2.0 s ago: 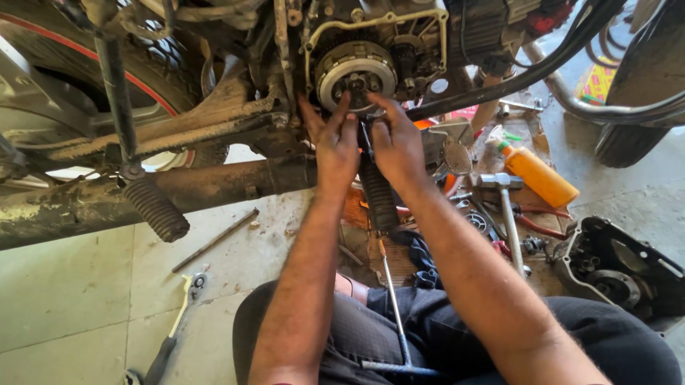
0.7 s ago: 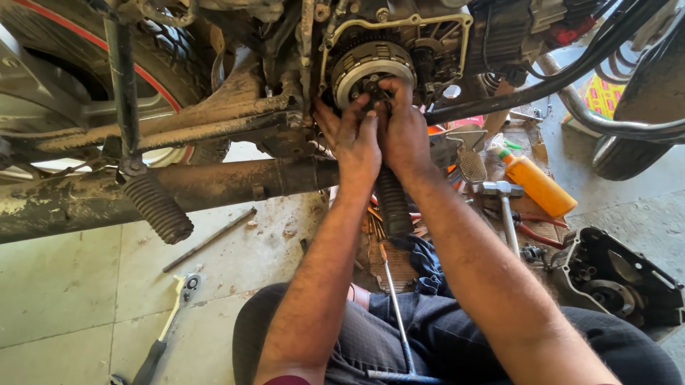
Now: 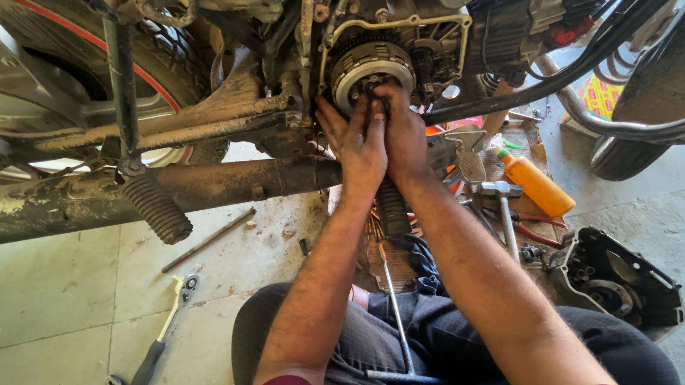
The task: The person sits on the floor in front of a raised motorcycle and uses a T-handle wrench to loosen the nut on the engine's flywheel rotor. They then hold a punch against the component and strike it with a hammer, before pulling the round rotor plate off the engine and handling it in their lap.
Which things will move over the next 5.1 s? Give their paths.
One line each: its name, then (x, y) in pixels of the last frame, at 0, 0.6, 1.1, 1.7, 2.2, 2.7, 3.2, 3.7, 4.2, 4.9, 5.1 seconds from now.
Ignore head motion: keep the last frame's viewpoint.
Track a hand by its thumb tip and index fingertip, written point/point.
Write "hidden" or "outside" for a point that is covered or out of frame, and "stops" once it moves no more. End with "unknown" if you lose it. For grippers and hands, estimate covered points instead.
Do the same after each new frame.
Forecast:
silver clutch hub with stacked plates: (374, 80) (374, 80) (374, 80) (374, 80) (374, 80) (374, 80) (374, 80) (371, 84) (369, 92) (372, 150) (349, 172)
left hand: (379, 116)/(367, 99) (377, 117)/(368, 99) (372, 120)/(373, 103) (381, 124)/(367, 92) (379, 129)/(367, 94) (383, 133)/(361, 105) (351, 97)/(354, 99) (351, 93)/(355, 97) (349, 106)/(351, 105) (356, 152)/(352, 155) (332, 171)/(332, 163)
right hand: (377, 106)/(383, 90) (379, 120)/(378, 84) (377, 107)/(380, 89) (592, 243)/(584, 240) (592, 295)/(584, 289) (611, 276)/(614, 274) (402, 107)/(389, 113) (389, 89)/(384, 90) (393, 102)/(385, 103) (387, 167)/(382, 160) (407, 154)/(394, 142)

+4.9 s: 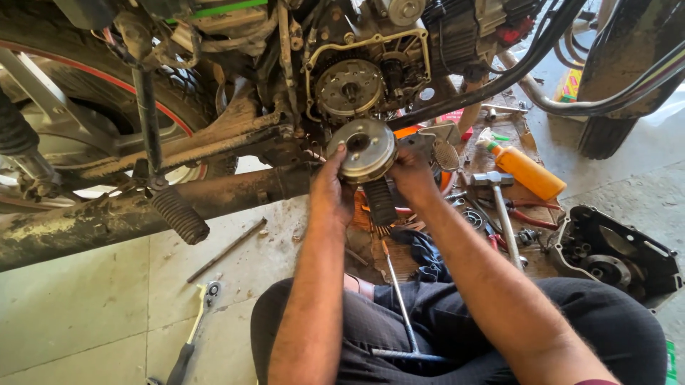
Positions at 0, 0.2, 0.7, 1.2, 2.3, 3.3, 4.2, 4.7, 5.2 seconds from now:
silver clutch hub with stacked plates: (361, 149) (341, 170) (304, 198) (313, 202) (317, 202) (315, 198) (396, 238) (408, 249) (414, 245)
left hand: (345, 151)/(345, 156) (326, 171)/(327, 165) (287, 205)/(293, 189) (295, 208)/(301, 194) (301, 204)/(306, 186) (298, 199)/(305, 181) (379, 249)/(376, 225) (400, 258)/(394, 235) (403, 252)/(402, 229)
right hand: (377, 163)/(372, 157) (393, 149)/(380, 140) (375, 122)/(358, 119) (365, 110)/(360, 110) (374, 140)/(375, 131) (605, 276)/(601, 274) (417, 268)/(408, 247) (417, 262)/(420, 242) (619, 223)/(619, 224)

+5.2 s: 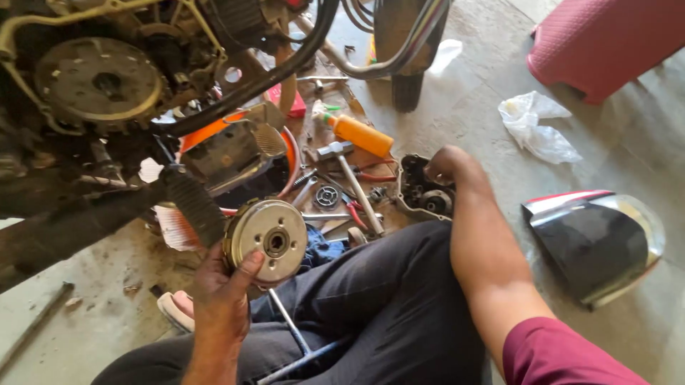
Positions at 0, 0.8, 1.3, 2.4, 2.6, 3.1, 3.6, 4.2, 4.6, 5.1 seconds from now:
silver clutch hub with stacked plates: (269, 242) (309, 236) (456, 175) (439, 194) stops
round riveted clutch basket: (101, 81) (101, 81) (101, 81) (108, 98) (105, 97) (114, 97) (116, 100) (174, 184) (294, 251) (279, 267)
left hand: (258, 256)/(249, 232) (291, 256)/(280, 227) (274, 248)/(266, 213) (131, 112)/(31, 72) (126, 110)/(29, 78) (134, 113)/(49, 54) (113, 102)/(69, 48) (160, 199)/(113, 174) (287, 264)/(270, 243) (290, 288)/(260, 260)
right hand: (423, 149)/(424, 150) (335, 243)/(311, 216) (460, 176)/(461, 174) (312, 197)/(304, 179) (311, 200)/(304, 181) (314, 204)/(306, 185) (313, 205)/(302, 189) (316, 193)/(305, 178) (316, 260)/(308, 247) (296, 282)/(288, 272)

